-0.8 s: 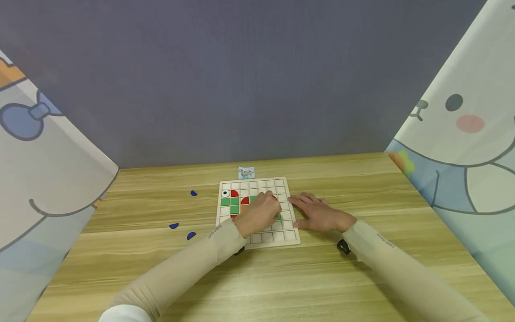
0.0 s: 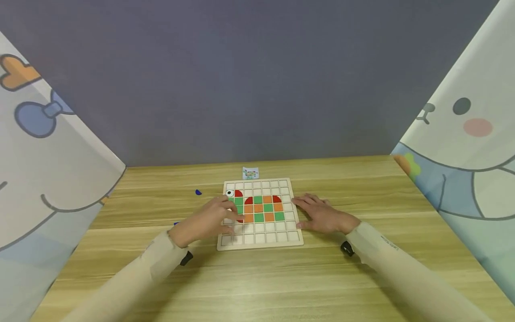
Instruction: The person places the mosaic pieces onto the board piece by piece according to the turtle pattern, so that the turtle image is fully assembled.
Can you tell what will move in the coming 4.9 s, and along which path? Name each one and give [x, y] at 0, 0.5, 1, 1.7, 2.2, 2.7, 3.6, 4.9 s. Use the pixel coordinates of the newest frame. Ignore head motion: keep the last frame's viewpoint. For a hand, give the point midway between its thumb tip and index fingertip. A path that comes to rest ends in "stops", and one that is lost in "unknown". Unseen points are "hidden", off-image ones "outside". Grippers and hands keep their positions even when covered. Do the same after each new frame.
blue semicircle mosaic piece: [195, 234] [195, 234] [196, 235] [208, 227] [246, 227] [250, 229] stops
left hand: [236, 231] [193, 240] [191, 240] [207, 235] [243, 235] [248, 235] [248, 234] [211, 232]

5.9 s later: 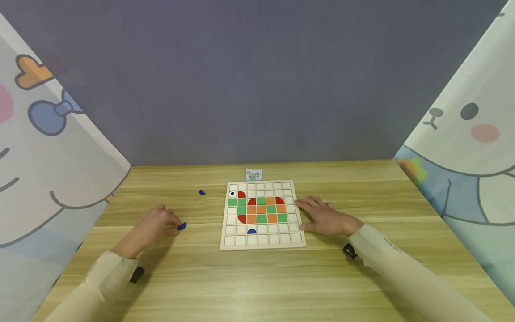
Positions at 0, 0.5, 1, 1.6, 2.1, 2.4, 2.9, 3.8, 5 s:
blue semicircle mosaic piece: [182, 226] [186, 226] [190, 224] [189, 227] [193, 231] [201, 227] [248, 218] hidden [284, 230]
left hand: [173, 235] [181, 233] [190, 229] [187, 235] [190, 238] [199, 233] [248, 227] [286, 230] [224, 206]

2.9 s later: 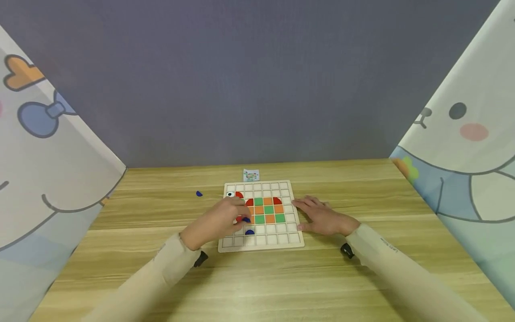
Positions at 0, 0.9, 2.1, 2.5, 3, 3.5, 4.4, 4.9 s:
blue semicircle mosaic piece: [246, 219] hidden [282, 230] stops
small blue mosaic piece: [199, 194] [199, 194] [199, 194] [199, 194] [199, 196] [200, 200] [200, 208] [200, 207]
left hand: [245, 228] [284, 231] [221, 208] [197, 201] [194, 200] [194, 203] [200, 208] [198, 212]

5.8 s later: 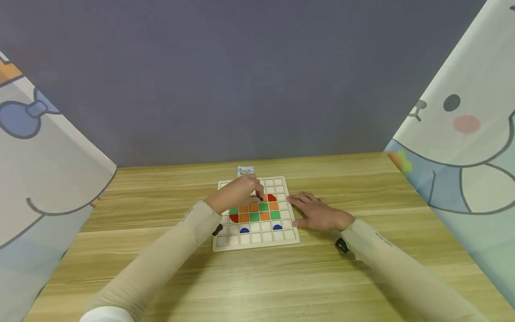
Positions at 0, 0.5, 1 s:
small blue mosaic piece: [260, 198] [284, 203] [285, 205]
left hand: [259, 205] [281, 208] [283, 206]

